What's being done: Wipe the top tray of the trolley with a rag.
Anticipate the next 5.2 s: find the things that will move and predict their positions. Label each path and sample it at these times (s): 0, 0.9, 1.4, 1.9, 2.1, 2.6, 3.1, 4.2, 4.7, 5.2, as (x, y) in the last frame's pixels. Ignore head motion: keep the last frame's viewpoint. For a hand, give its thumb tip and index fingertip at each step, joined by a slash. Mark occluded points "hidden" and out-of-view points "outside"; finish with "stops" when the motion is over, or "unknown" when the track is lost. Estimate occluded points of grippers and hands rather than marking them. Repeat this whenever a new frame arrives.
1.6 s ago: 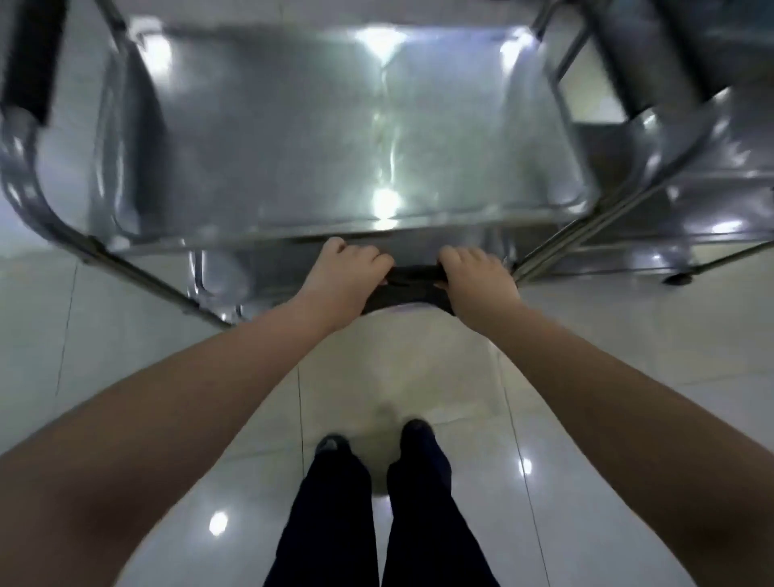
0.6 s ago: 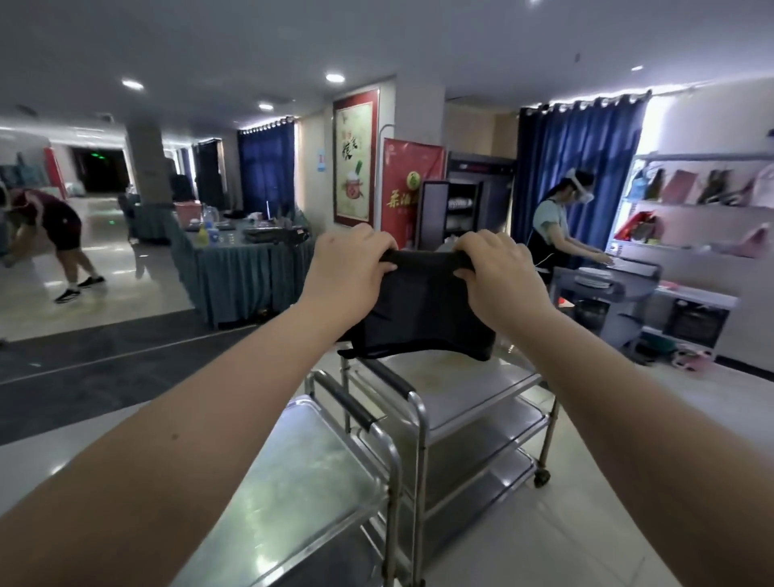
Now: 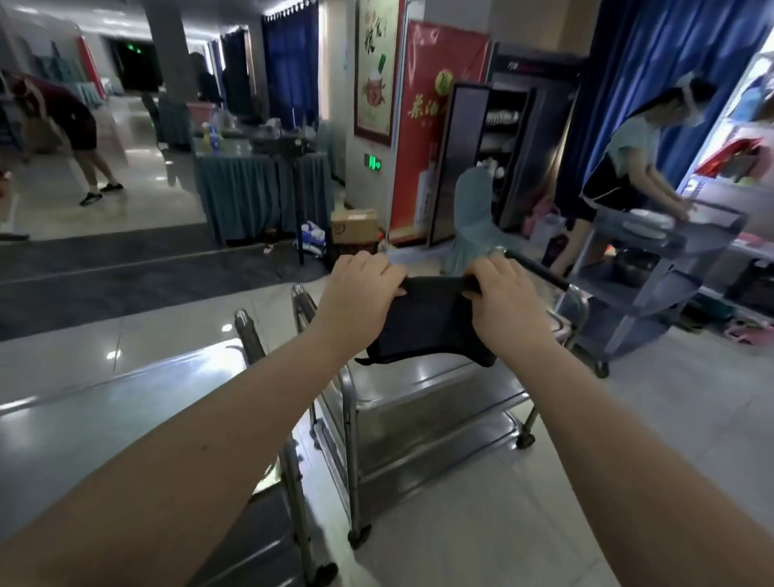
black folded rag: (429, 318) (405, 353) (392, 367) (379, 382) (365, 384) (341, 358) (323, 329) (335, 332) (377, 383) (381, 363)
left hand: (398, 284)/(396, 278) (377, 336)/(379, 334) (415, 355)/(398, 344) (398, 374)/(377, 364) (385, 376)/(364, 367) (364, 348)/(347, 338) (349, 324)/(335, 316) (359, 323)/(344, 315) (401, 375)/(382, 363) (404, 356)/(386, 344)
right hand: (478, 288)/(473, 282) (414, 335)/(410, 330) (413, 342)/(404, 332) (401, 336)/(393, 324) (390, 336)/(383, 325) (387, 342)/(381, 331) (388, 342)/(381, 331) (388, 341)/(381, 330) (395, 325)/(387, 318) (406, 321)/(400, 311)

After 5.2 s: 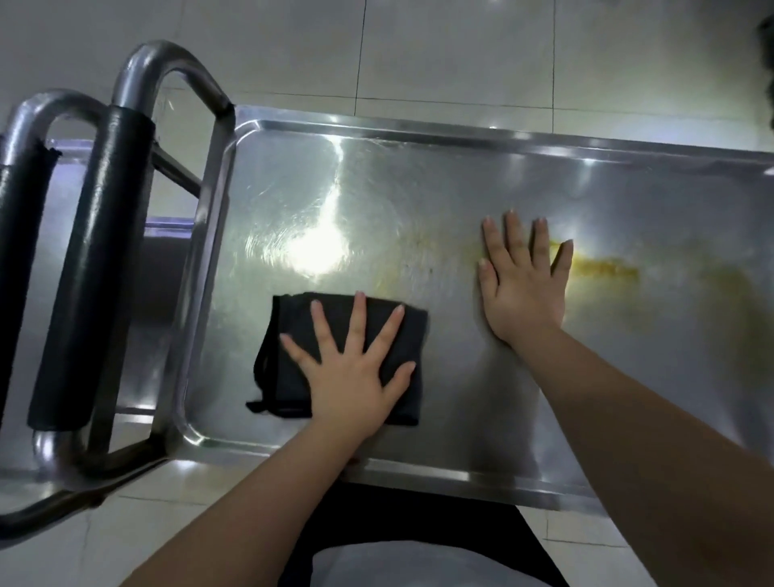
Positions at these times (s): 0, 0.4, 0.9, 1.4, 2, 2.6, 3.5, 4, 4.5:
black folded rag: (343, 358) (398, 182) (380, 379) (377, 398) (451, 189) (422, 183) (281, 165) (431, 227) (273, 246)
left hand: (408, 362)/(392, 308) (462, 177)/(444, 132) (443, 399)/(432, 342) (440, 410)/(429, 355) (514, 172)/(492, 133) (489, 177)/(478, 132) (343, 159)/(329, 115) (500, 233)/(492, 186) (339, 236)/(320, 190)
right hand: (489, 259)/(498, 218) (496, 247)/(502, 207) (489, 254)/(494, 214) (557, 226)/(569, 187) (564, 219)/(573, 181) (525, 222)/(537, 185) (503, 230)/(518, 189) (509, 232)/(521, 195) (503, 235)/(513, 193)

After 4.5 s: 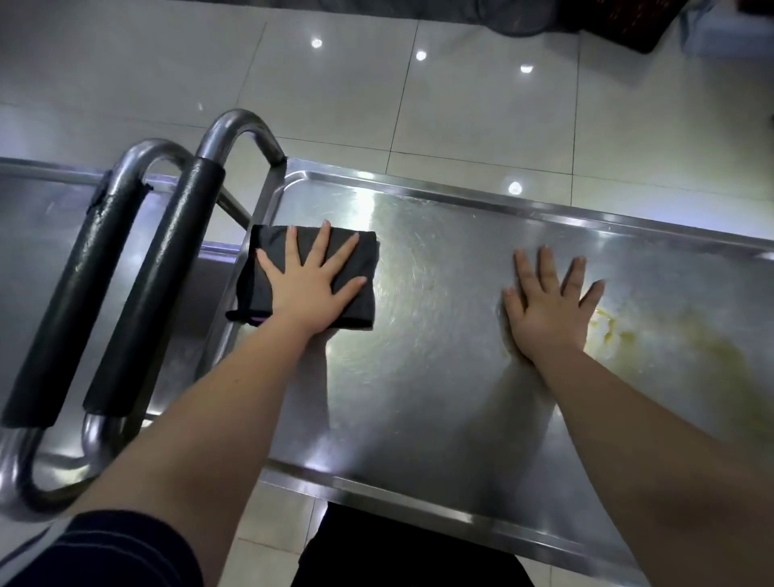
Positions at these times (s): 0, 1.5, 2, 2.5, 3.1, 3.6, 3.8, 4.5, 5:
black folded rag: (308, 277) (362, 285) (398, 300) (362, 332) (454, 370) (306, 353) (280, 354) (342, 403) (348, 436)
left hand: (367, 274)/(355, 233) (419, 287)/(405, 240) (470, 307)/(450, 259) (418, 343)/(410, 292) (519, 392)/(513, 337) (357, 360)/(348, 309) (341, 358)/(331, 308) (399, 416)/(389, 359) (428, 455)/(416, 391)
right hand: (514, 287)/(526, 251) (549, 306)/(559, 272) (546, 307)/(558, 275) stops

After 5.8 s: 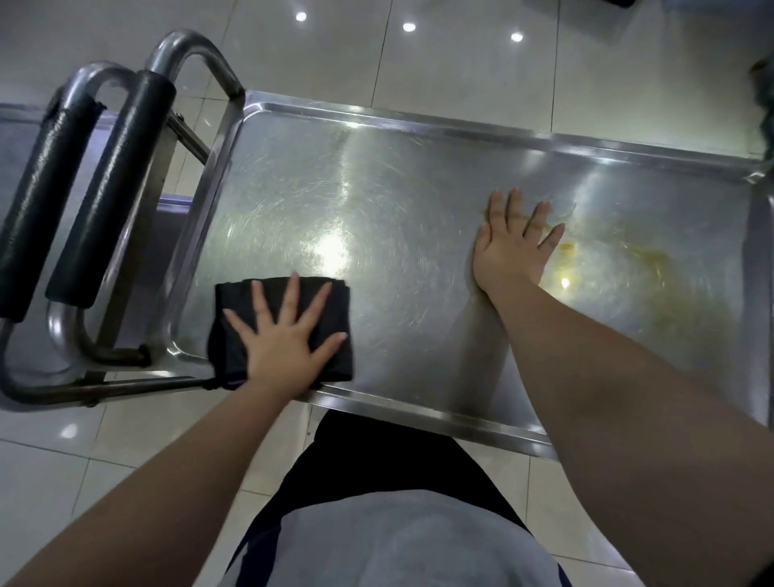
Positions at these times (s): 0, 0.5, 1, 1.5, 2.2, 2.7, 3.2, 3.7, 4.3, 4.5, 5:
black folded rag: (282, 332) (465, 358) (465, 356) (493, 299) (517, 345) (541, 181) (523, 382) (581, 191) (572, 342) (576, 338) (618, 324)
left hand: (356, 336)/(338, 287) (481, 345)/(478, 305) (439, 207)/(440, 172) (437, 204)/(440, 170) (442, 196)/(438, 161) (445, 206)/(446, 170) (445, 208)/(443, 172) (448, 209)/(448, 172) (529, 223)/(532, 186) stops
right hand: (489, 224)/(504, 194) (500, 234)/(506, 200) (427, 343)/(452, 305) (454, 286)/(481, 253) (467, 342)/(486, 301) (502, 168)/(527, 136) (474, 379)/(489, 337) (541, 180)/(564, 147) (528, 341)/(547, 301) (522, 318)/(550, 278) (580, 291)/(603, 255)

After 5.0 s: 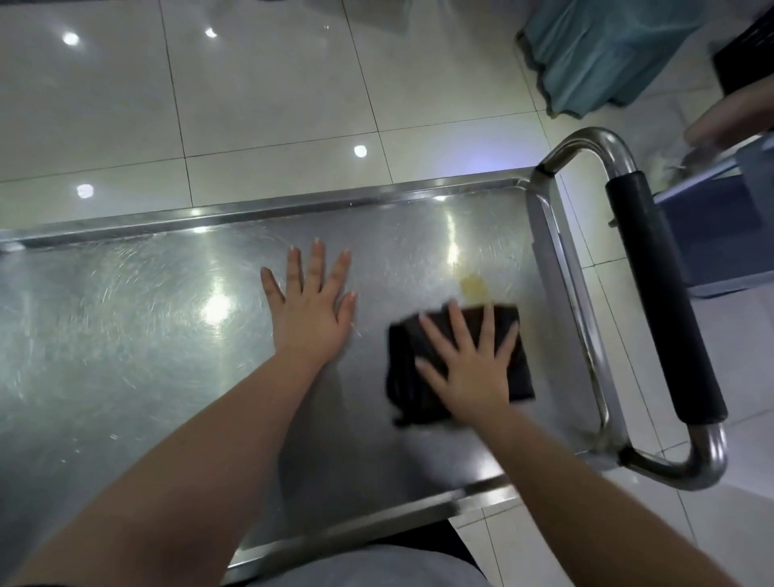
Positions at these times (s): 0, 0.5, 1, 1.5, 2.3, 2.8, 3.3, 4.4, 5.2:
black folded rag: (458, 362) (485, 368) (476, 234) (534, 302) (545, 397) (401, 399) (395, 388) (425, 210) (495, 262)
left hand: (348, 288)/(338, 249) (354, 272)/(341, 233) (352, 275)/(342, 238) (359, 270)/(345, 233) (353, 267)/(344, 230) (345, 268)/(337, 229) (241, 274)/(233, 238) (243, 260)/(235, 226) (278, 292)/(270, 257)
right hand: (419, 341)/(427, 297) (443, 375)/(449, 327) (438, 228)/(447, 189) (499, 300)/(508, 259) (507, 390)/(520, 344) (359, 403)/(369, 351) (352, 387)/(364, 338) (372, 208)/(394, 171) (459, 254)/(477, 218)

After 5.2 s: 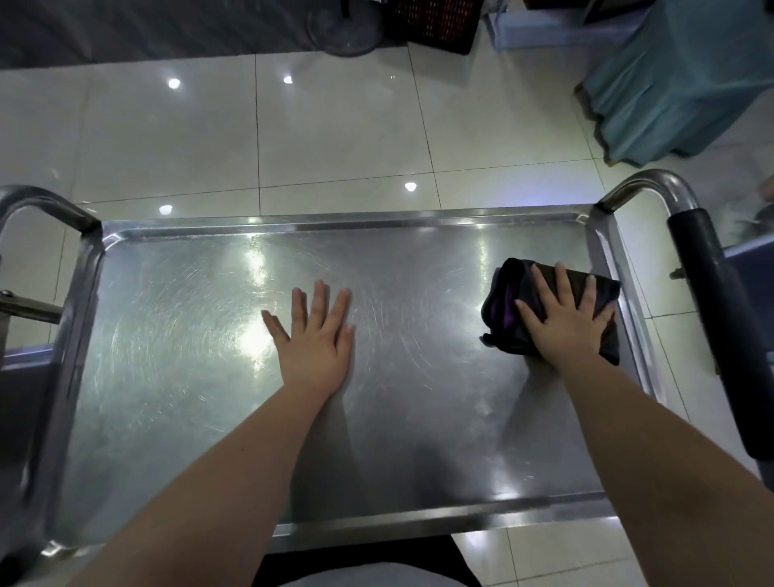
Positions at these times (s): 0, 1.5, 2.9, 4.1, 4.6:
black folded rag: (553, 310) (462, 405) (435, 487) (610, 485) (586, 368)
left hand: (345, 320)/(341, 287) (344, 326)/(341, 291) (318, 411)/(321, 369) (319, 414)/(320, 374) (319, 405)/(321, 366)
right hand: (517, 300)/(537, 266) (422, 402)/(438, 358) (396, 500)/(403, 443) (574, 476)/(593, 431) (546, 365)/(563, 328)

